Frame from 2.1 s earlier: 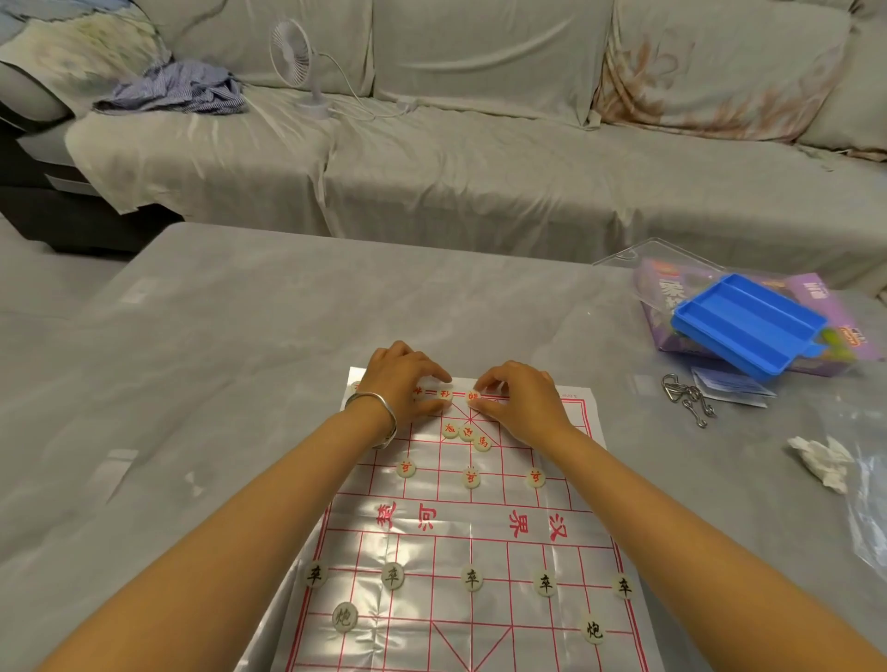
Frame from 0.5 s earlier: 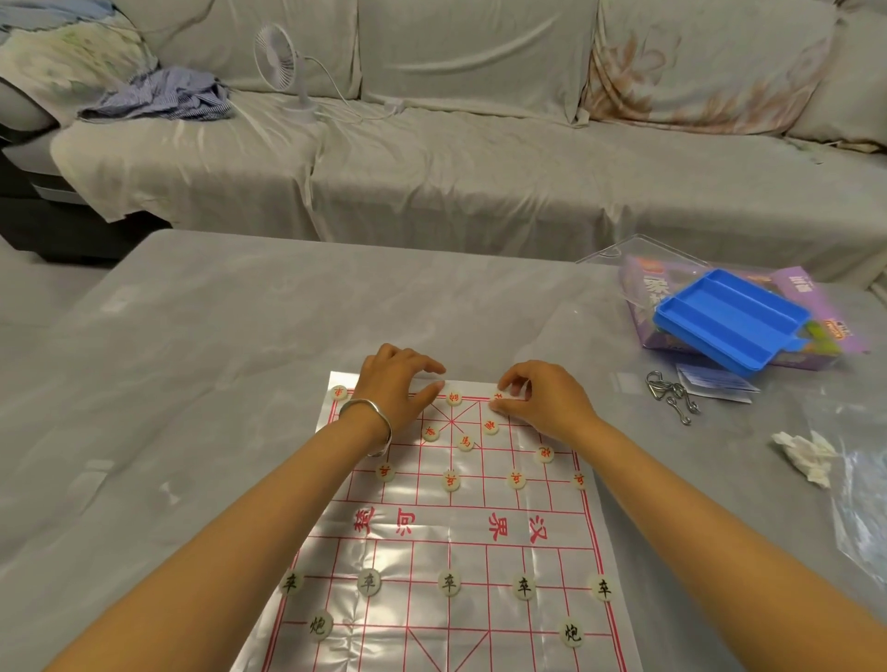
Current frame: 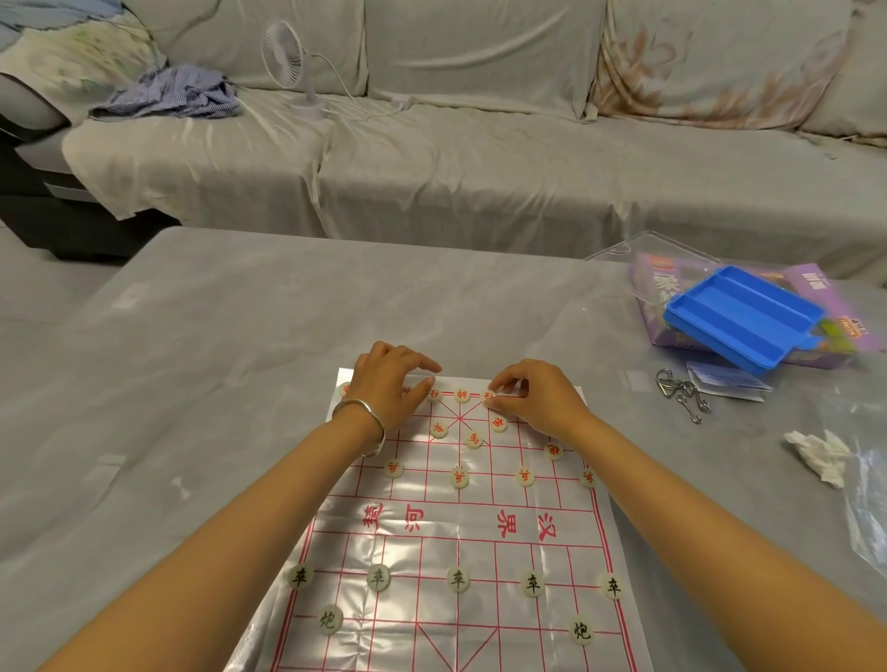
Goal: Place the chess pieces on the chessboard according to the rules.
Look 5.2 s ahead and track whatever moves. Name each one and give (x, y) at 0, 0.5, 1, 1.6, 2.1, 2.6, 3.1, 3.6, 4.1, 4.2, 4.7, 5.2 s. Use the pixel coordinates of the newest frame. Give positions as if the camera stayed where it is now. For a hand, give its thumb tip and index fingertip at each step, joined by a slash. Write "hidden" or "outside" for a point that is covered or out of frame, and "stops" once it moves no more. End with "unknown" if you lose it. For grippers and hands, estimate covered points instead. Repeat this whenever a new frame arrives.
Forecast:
red elephant chess piece: (499, 424) (499, 424) (499, 425) (507, 430) (529, 391) (517, 399) stops
red chariot chess piece: (474, 441) (474, 441) (474, 441) (474, 441) (474, 441) (474, 441) (480, 437) (530, 408) (543, 414) (541, 414) (543, 408) (544, 402)
red horse chess piece: (439, 430) (439, 430) (442, 432) (461, 437) (460, 439) (460, 439) (460, 439) (458, 438) (493, 436) stops
left hand: (433, 372)/(437, 361) (429, 380)/(434, 370) (449, 424)/(448, 405) (459, 437)/(458, 404) (441, 424)/(441, 403) (441, 415)/(438, 399) (430, 435)/(434, 424) (463, 443)/(459, 413) (501, 435)/(497, 413) (506, 431)/(502, 409) (524, 399)/(516, 373) (526, 401)/(518, 384)
right hand: (485, 395)/(490, 384) (490, 395)/(493, 382) (497, 427)/(493, 409) (502, 433)/(501, 417) (524, 390)/(529, 383) (509, 396)/(518, 385) (473, 443)/(471, 421) (523, 404)/(538, 400) (536, 413)/(541, 400) (535, 408)/(547, 396) (541, 405)/(541, 391) (541, 399)/(542, 386)

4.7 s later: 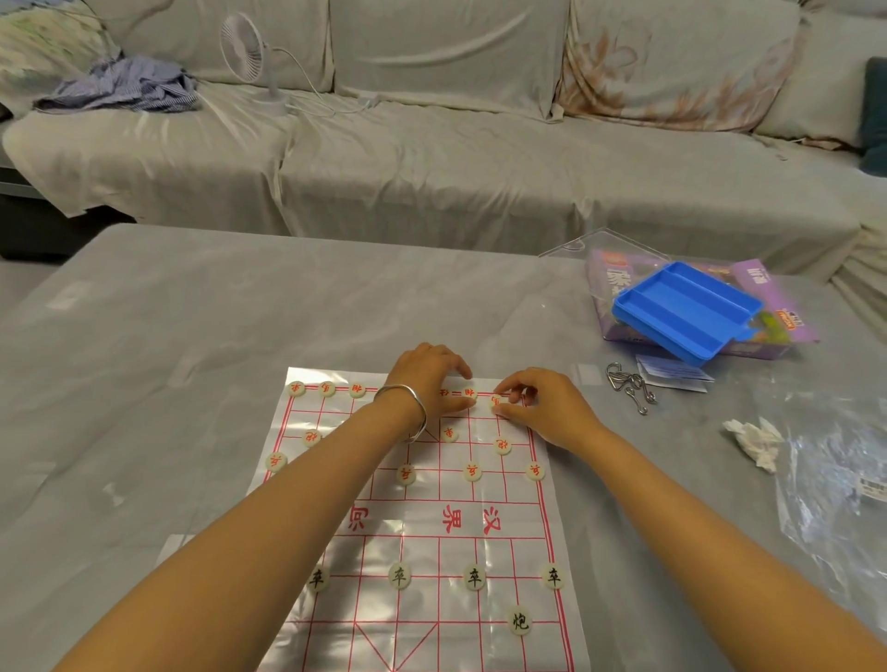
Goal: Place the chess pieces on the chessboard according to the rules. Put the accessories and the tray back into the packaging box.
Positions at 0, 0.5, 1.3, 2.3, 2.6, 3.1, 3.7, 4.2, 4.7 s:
red chariot chess piece: (496, 403) (497, 397) (487, 400) (526, 398) stops
red horse chess piece: (449, 434) (449, 434) hidden (497, 399) stops
left hand: (476, 394)/(470, 369) (478, 397)/(471, 380) (419, 393)/(416, 375) (505, 398)/(496, 380) (505, 398)/(497, 379) (504, 394)/(494, 379) (430, 386)/(425, 370) (380, 576)/(412, 490) (414, 588)/(417, 473)
right hand: (493, 400)/(494, 387) (493, 395)/(495, 381) (479, 400)/(482, 388) (522, 399)/(523, 386) (520, 399)/(523, 387) (521, 398)/(524, 386) (545, 395)/(540, 384) (511, 534)/(492, 494) (491, 526)/(482, 474)

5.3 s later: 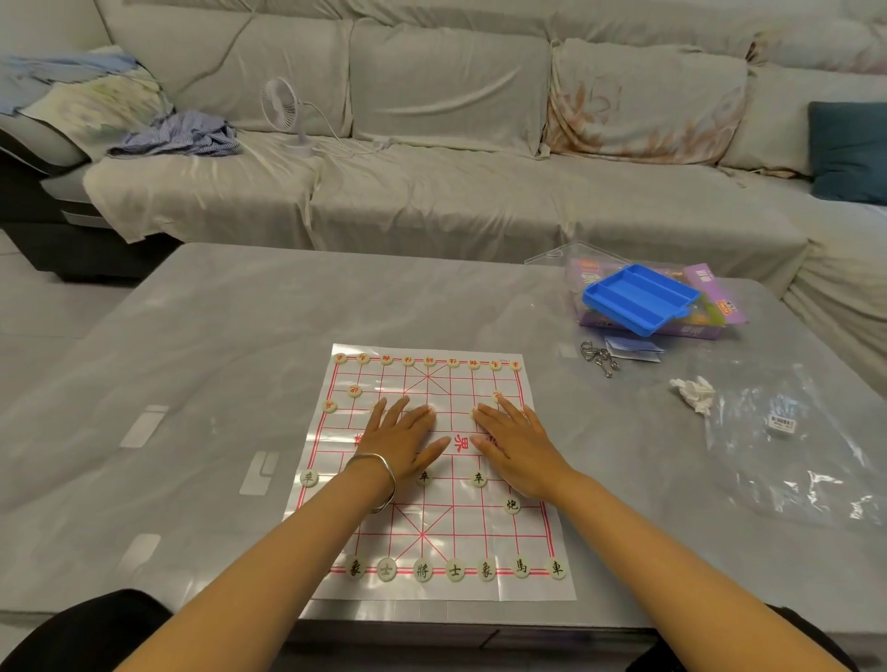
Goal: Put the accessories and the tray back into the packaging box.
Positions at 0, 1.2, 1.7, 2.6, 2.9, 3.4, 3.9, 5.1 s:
blue plastic case with clear lid: (640, 299) (638, 302) (554, 294) (544, 324) (533, 339) (545, 390) (536, 382) (510, 372)
white instruction card: (633, 349) (633, 349) (633, 349) (648, 344) (669, 302) (554, 375) (543, 388) (518, 373)
metal loop puzzle piece: (588, 351) (588, 351) (588, 351) (588, 351) hidden hidden hidden (603, 331)
left hand: (443, 436)/(434, 406) (586, 293)/(578, 312) (525, 290)/(517, 288) (498, 300)/(499, 303) (468, 292)/(482, 303) (481, 314)/(503, 337) (486, 310)/(488, 336) (471, 309)/(474, 331)
right hand: (473, 435)/(474, 402) (647, 328)/(636, 328) (650, 334)/(642, 340) (667, 356)/(665, 360) (698, 313)/(687, 313) (578, 350)/(578, 357) (599, 323)/(599, 329) (593, 341)/(596, 346)

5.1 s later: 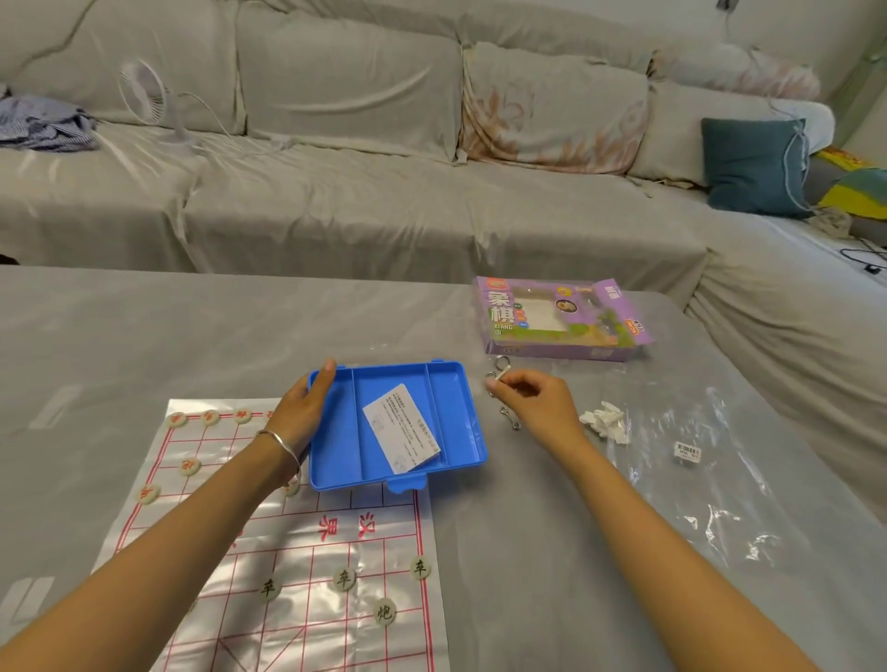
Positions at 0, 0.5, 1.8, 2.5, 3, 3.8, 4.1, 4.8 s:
blue plastic case with clear lid: (395, 424) (406, 418) (402, 407) (396, 436) (385, 448) (255, 543) (244, 549) (258, 447)
white instruction card: (401, 428) (409, 421) (407, 412) (401, 440) (390, 453) (266, 551) (253, 547) (282, 436)
metal loop puzzle piece: (500, 369) (457, 399) (466, 422) (465, 456) (469, 469) (371, 602) (366, 601) (276, 374)
key-shaped metal puzzle piece: (510, 418) (510, 418) (454, 433) (451, 458) (454, 458) (387, 520) (389, 499) (371, 348)
metal ring puzzle piece: (508, 392) (508, 392) (492, 382) (500, 386) (449, 437) (363, 531) (359, 535) (316, 366)
left hand: (334, 355)/(346, 377) (328, 354)/(353, 378) (350, 350)/(354, 370) (339, 370)/(343, 390) (295, 378)/(321, 406) (5, 422)/(183, 472) (24, 404)/(182, 481) (184, 454)/(177, 426)
right hand: (487, 384)/(492, 388) (513, 395)/(519, 399) (483, 390)/(491, 369) (495, 392)/(497, 385) (489, 384)/(487, 374) (419, 376)/(363, 373) (438, 363)/(364, 439) (309, 463)/(314, 442)

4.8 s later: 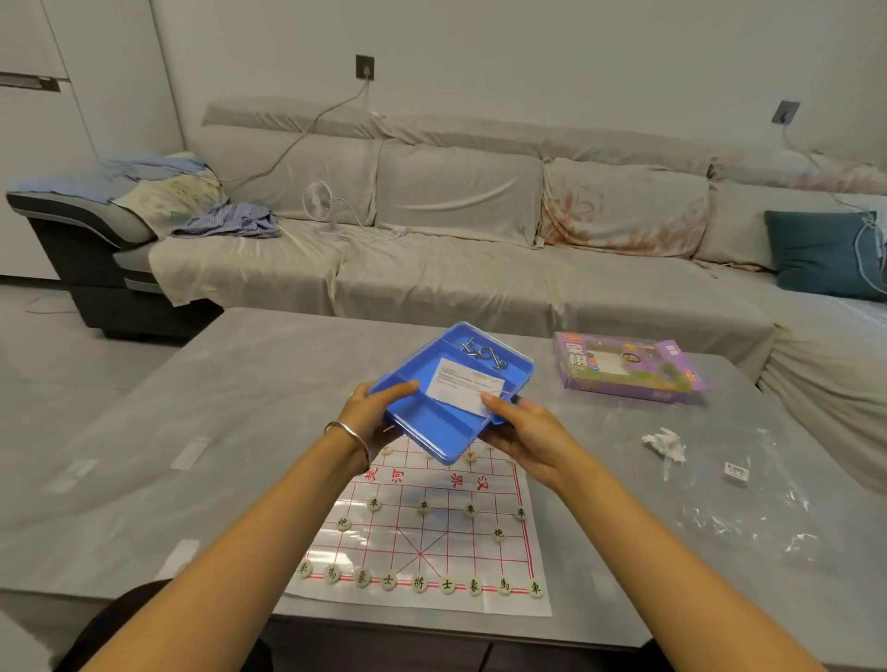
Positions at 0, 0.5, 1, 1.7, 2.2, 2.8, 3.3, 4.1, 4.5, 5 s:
blue plastic case with clear lid: (452, 391) (446, 403) (453, 418) (509, 417) (619, 370) (659, 350) (630, 323) (467, 361) (470, 408) (481, 352)
clear plastic packaging tray: hidden hidden hidden hidden hidden (575, 365) (527, 326) (472, 377) (473, 421) (482, 416)
white instruction card: (464, 387) (445, 407) (449, 421) (507, 421) (612, 372) (651, 354) (623, 327) (473, 373) (470, 414) (465, 351)
metal loop puzzle piece: (474, 348) (438, 357) (440, 378) (515, 379) (599, 343) (623, 333) (587, 300) (415, 379) (436, 346) (461, 308)
key-shaped metal puzzle piece: (496, 359) (413, 362) (419, 380) (490, 375) (584, 347) (615, 341) (578, 308) (425, 356) (432, 335) (439, 309)
metal ring puzzle piece: (484, 352) (423, 359) (413, 374) (490, 369) (580, 343) (618, 338) (582, 304) (410, 363) (426, 338) (445, 307)
left hand: (425, 384)/(403, 382) (427, 389)/(423, 399) (435, 400)/(427, 404) (501, 398)/(488, 402) (552, 355)/(551, 362) (571, 359)/(568, 365) (493, 326)/(489, 330) (406, 358)/(411, 376) (408, 382)/(413, 394) (413, 366)/(428, 396)
right hand: (481, 398)/(479, 393) (505, 382)/(461, 385) (482, 399)/(466, 396) (542, 406)/(528, 408) (635, 385)/(632, 381) (691, 342)/(684, 344) (668, 318)/(657, 319) (509, 331)/(506, 324) (502, 385)/(508, 373) (503, 359)/(497, 368)

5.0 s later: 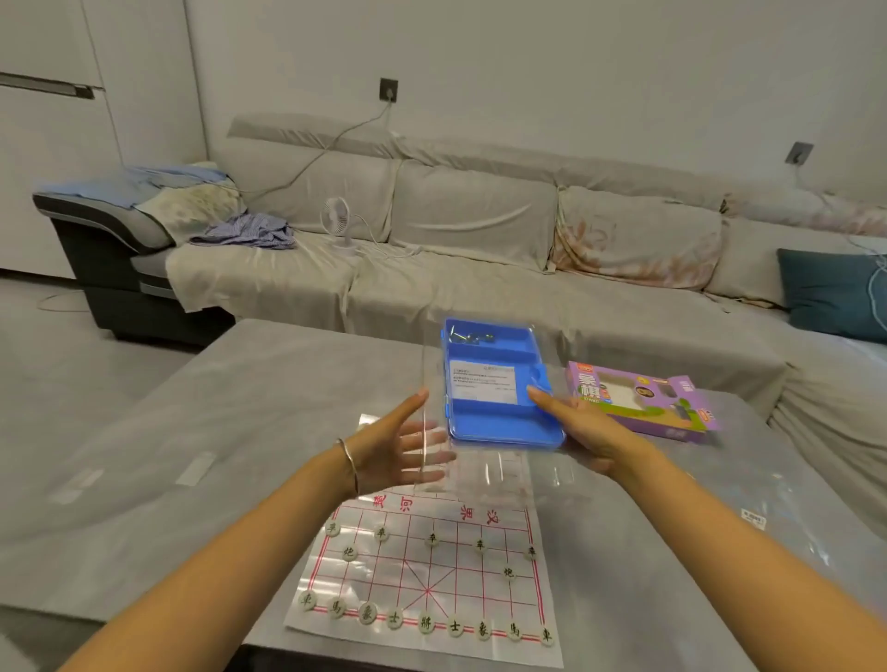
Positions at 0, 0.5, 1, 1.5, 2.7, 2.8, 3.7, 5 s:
blue plastic case with clear lid: (500, 384) (504, 387) (555, 366) (701, 401) (681, 415) (686, 419) (647, 418) (624, 451)
purple packaging box: (638, 399) (638, 399) (638, 399) (638, 399) (568, 376) (561, 381) (557, 355) (568, 369)
clear plastic packaging tray: (499, 450) (501, 450) (552, 405) (694, 435) (682, 448) (687, 451) (657, 465) (652, 500)
white instruction card: (484, 382) (487, 388) (539, 365) (683, 397) (665, 414) (668, 418) (626, 421) (608, 451)
metal loop puzzle piece: (482, 338) (511, 349) (524, 333) (681, 368) (657, 382) (659, 386) (609, 379) (569, 415)
key-shaped metal puzzle piece: (460, 338) (477, 345) (508, 336) (666, 365) (643, 382) (645, 385) (594, 378) (556, 414)
metal ring puzzle piece: (466, 337) (471, 342) (512, 334) (669, 363) (646, 380) (648, 383) (597, 375) (560, 411)
left hand: (433, 397)/(445, 426) (457, 423)/(450, 405) (522, 372)/(520, 375) (641, 369)/(652, 389) (608, 433)/(583, 397) (595, 451)/(588, 403) (524, 342)/(529, 365) (522, 357)/(534, 379)
right hand: (524, 393)/(515, 401) (522, 417)/(523, 398) (648, 387)/(598, 384) (724, 406)/(709, 406) (703, 417)/(687, 418) (707, 420)/(691, 421) (674, 418)/(678, 388) (644, 423)/(629, 400)

